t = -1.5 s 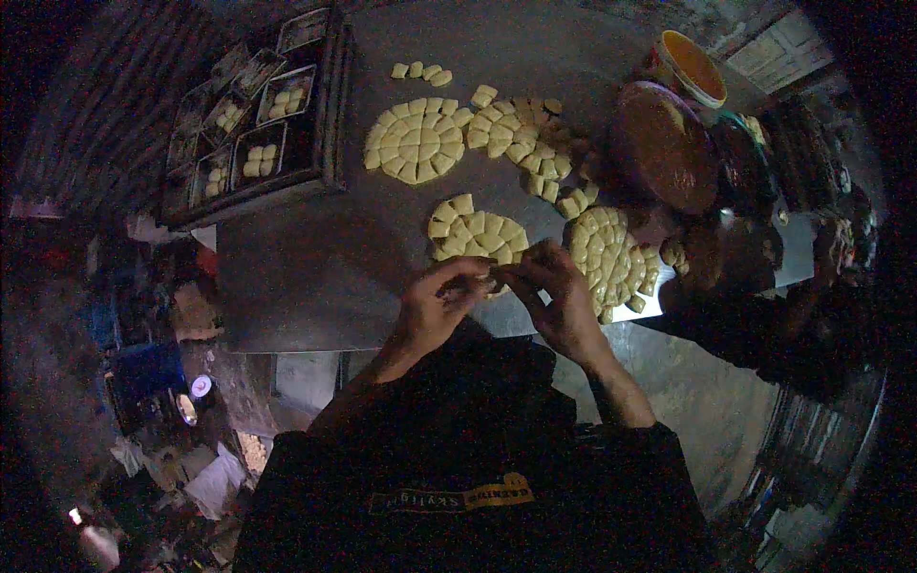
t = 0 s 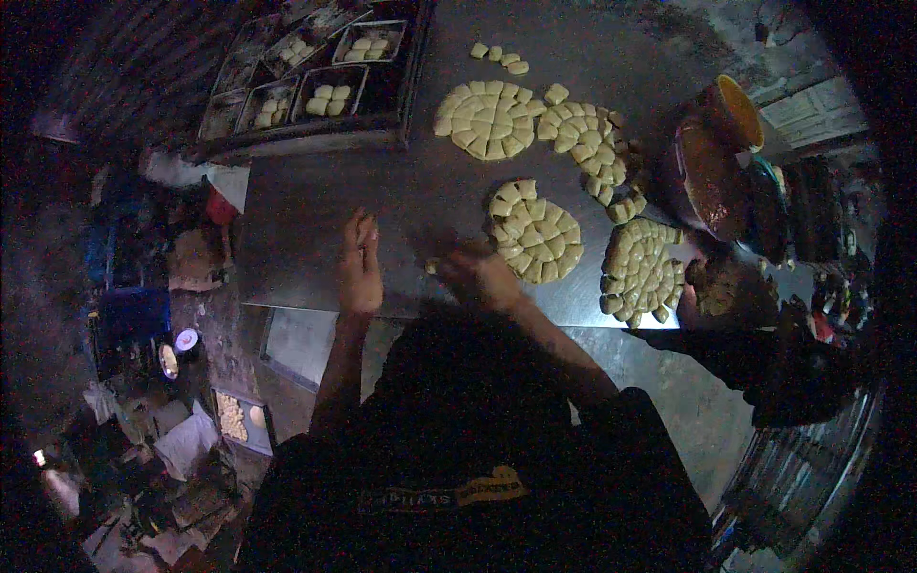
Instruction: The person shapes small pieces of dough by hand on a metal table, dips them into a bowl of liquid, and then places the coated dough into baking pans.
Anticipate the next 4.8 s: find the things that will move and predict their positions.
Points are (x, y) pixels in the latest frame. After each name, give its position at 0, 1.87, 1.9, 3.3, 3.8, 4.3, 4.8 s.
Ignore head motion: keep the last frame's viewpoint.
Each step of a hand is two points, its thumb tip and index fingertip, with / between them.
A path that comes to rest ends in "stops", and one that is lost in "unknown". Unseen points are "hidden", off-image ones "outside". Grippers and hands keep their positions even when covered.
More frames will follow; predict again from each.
small dough piece: hidden (761, 219) (753, 208) (533, 253) (546, 272) (571, 270) (539, 295)
left hand: (373, 231)/(365, 211) (654, 276)/(649, 239) (643, 275)/(641, 241) (515, 260)/(513, 239) (532, 289)/(536, 264) (549, 267)/(548, 265) (530, 295)/(515, 277)
right hand: (452, 268)/(447, 253) (754, 208)/(752, 206) (751, 204)/(751, 202) (546, 261)/(541, 224) (556, 290)/(558, 280) (584, 280)/(580, 255) (553, 288)/(544, 269)

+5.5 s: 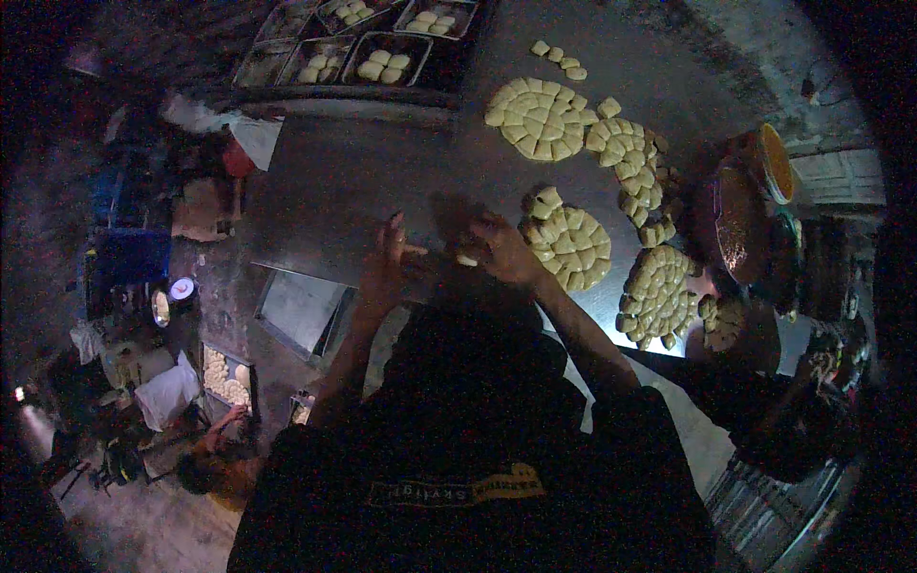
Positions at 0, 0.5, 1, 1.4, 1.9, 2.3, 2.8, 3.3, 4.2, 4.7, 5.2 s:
small dough piece: (547, 196) (547, 196) (559, 192) (624, 247) (670, 272) (704, 292) (675, 287) (644, 281) (610, 304) (620, 293) (573, 300)
left hand: (407, 252)/(399, 221) (411, 234)/(418, 222) (549, 250)/(544, 223) (606, 251)/(602, 238) (690, 389)/(700, 361) (683, 330)/(684, 258) (625, 289)/(611, 234) (602, 273)/(607, 261) (595, 286)/(600, 276) (602, 281)/(600, 279) (566, 315)/(562, 289)
right hand: (472, 255)/(467, 232) (453, 258)/(443, 231) (562, 194)/(559, 175) (619, 260)/(636, 236) (670, 361)/(669, 349) (718, 289)/(705, 277) (709, 216)/(706, 193) (666, 263)/(643, 255) (618, 313)/(625, 303) (621, 300)/(622, 277) (576, 313)/(574, 294)

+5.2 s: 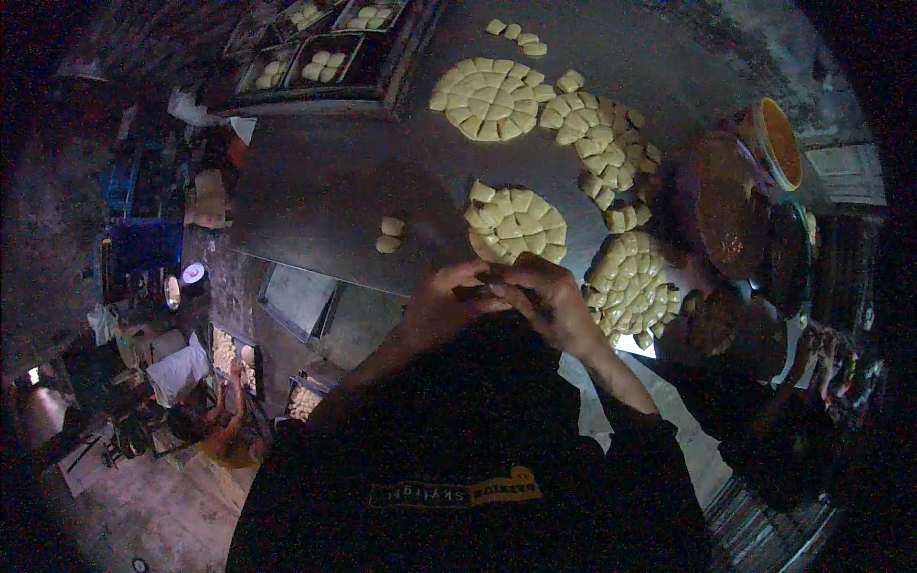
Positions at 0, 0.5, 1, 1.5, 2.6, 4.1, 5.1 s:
small dough piece: (490, 285) (409, 261) (388, 243) hidden (409, 247) stops
small dough piece: (481, 192) (481, 192) (481, 192) (458, 176) (656, 360) (534, 266) (506, 279)
left hand: (497, 301)/(496, 274) (405, 269)/(405, 236) (396, 255)/(408, 210) (428, 232)/(419, 196) (621, 381)/(647, 310) (503, 247)/(526, 234) (499, 286)/(499, 271)
right hand: (501, 299)/(498, 279) (429, 270)/(424, 252) (427, 252)/(420, 235) (469, 194)/(460, 165) (662, 356)/(660, 333) (569, 253)/(548, 243) (519, 292)/(522, 273)

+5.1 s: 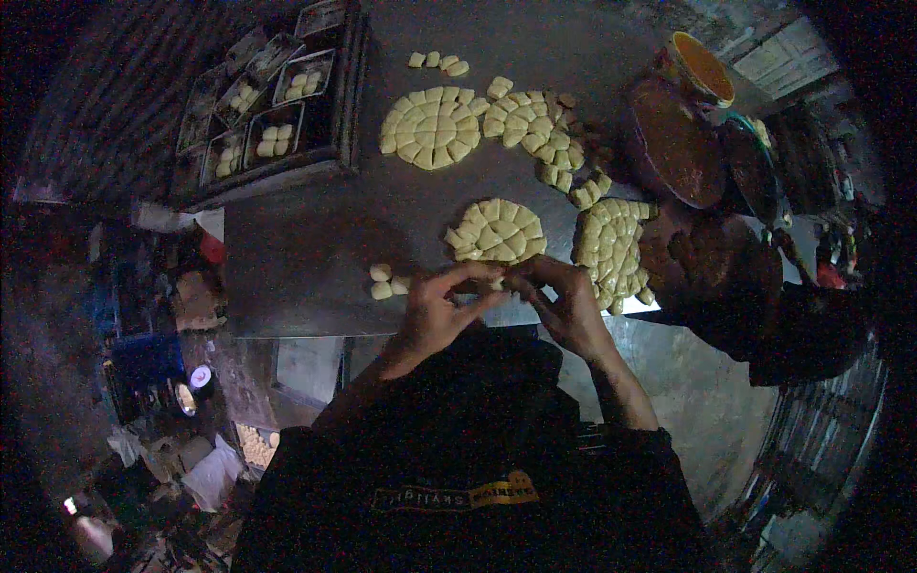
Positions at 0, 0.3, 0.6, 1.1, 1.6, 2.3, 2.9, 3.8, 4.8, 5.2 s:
small dough piece: (381, 291) (381, 291) (381, 291) (381, 291) (352, 268) (311, 235) (190, 181) (190, 181) hidden hidden
small dough piece: (380, 272) (380, 272) (380, 272) (380, 272) (351, 251) (311, 221) (194, 169) (194, 169) hidden hidden
small dough piece: (401, 285) (401, 285) (401, 285) (401, 285) (373, 266) (335, 240) (198, 179) (198, 179) hidden hidden
small dough piece: (500, 282) (505, 275) (514, 282) (442, 286) (392, 288) (340, 230) (202, 167) (202, 167) hidden hidden
small dough piece: hidden hidden hidden hidden hidden hidden hidden (544, 243) (636, 248) (624, 309)
left hand: (496, 290)/(492, 277) (495, 267)/(499, 263) (515, 285)/(516, 265) (432, 298)/(445, 289) (400, 293)/(388, 247) (334, 284)/(309, 255) (298, 338)/(281, 321) (508, 257)/(509, 234) (637, 261)/(638, 233) (639, 339)/(646, 296)
right hand: (516, 290)/(512, 272) (528, 284)/(517, 256) (535, 296)/(527, 283) (460, 329)/(440, 316) (394, 273)/(391, 249) (326, 243)/(313, 214) (185, 174)/(183, 165) (543, 248)/(548, 238) (630, 262)/(646, 235) (632, 313)/(623, 303)

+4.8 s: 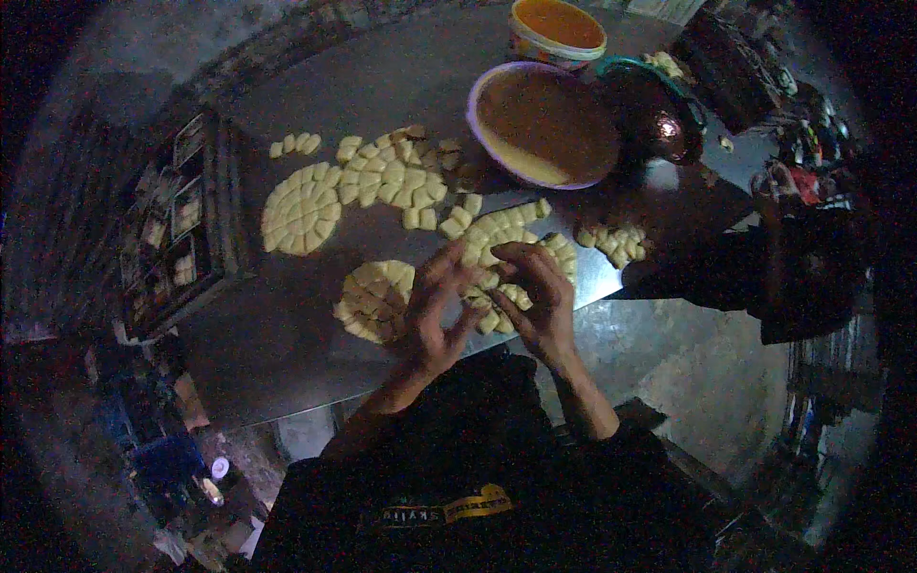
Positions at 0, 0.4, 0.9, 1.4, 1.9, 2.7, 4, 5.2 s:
small dough piece: (484, 278) (476, 353) (528, 146) (537, 158) (372, 331) (351, 375) (325, 379) (315, 351)
left hand: (482, 295)/(475, 264) (505, 377)/(505, 328) (465, 305)/(413, 244) (414, 317)/(412, 285) (367, 345)/(364, 324) (351, 379)/(344, 363) (292, 359)/(293, 336) (421, 337)/(421, 325)
right hand: (490, 291)/(497, 257) (487, 353)/(475, 346) (533, 155)/(520, 136) (520, 158)/(515, 143) (373, 333)/(362, 314) (368, 384)/(359, 362) (334, 377)/(316, 365) (445, 348)/(443, 327)

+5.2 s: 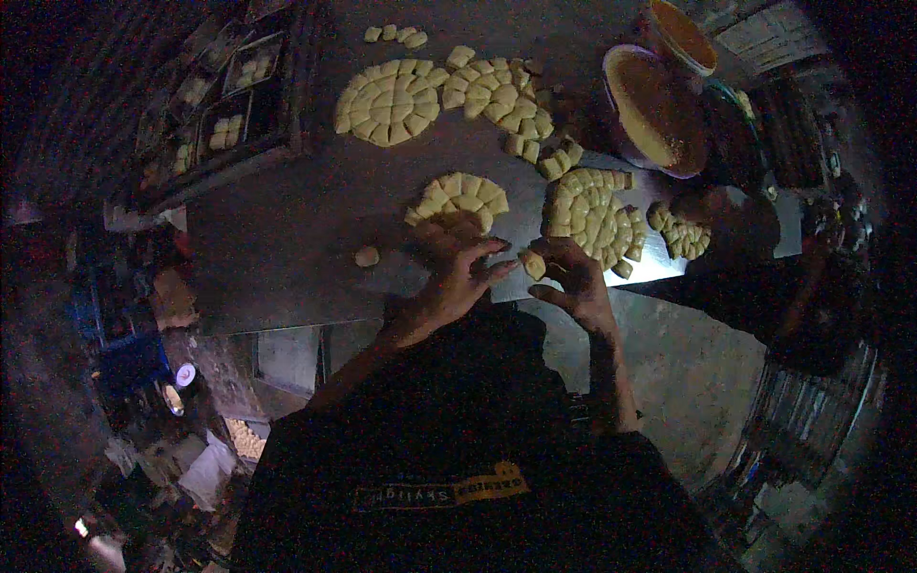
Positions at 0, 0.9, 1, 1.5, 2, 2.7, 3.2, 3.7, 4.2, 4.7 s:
small dough piece: (533, 264) (591, 333) (619, 284) (713, 153) (709, 140) (500, 230) (438, 293) (378, 312) (334, 334) (376, 237)
left hand: (508, 263)/(504, 252) (619, 325)/(636, 283) (637, 296)/(638, 241) (574, 231)/(542, 181) (583, 236)/(579, 207) (502, 235)/(489, 215) (439, 299)/(435, 277) (364, 305)/(383, 296) (340, 313)/(340, 291) (293, 280)/(317, 259)
right hand: (536, 280)/(538, 258) (631, 320)/(614, 316) (651, 273)/(639, 264) (713, 136)/(710, 130) (703, 140)/(698, 127) (534, 242)/(516, 209) (463, 292)/(459, 275) (403, 318)/(387, 302) (341, 329)/(320, 295) (379, 245)/(369, 229)

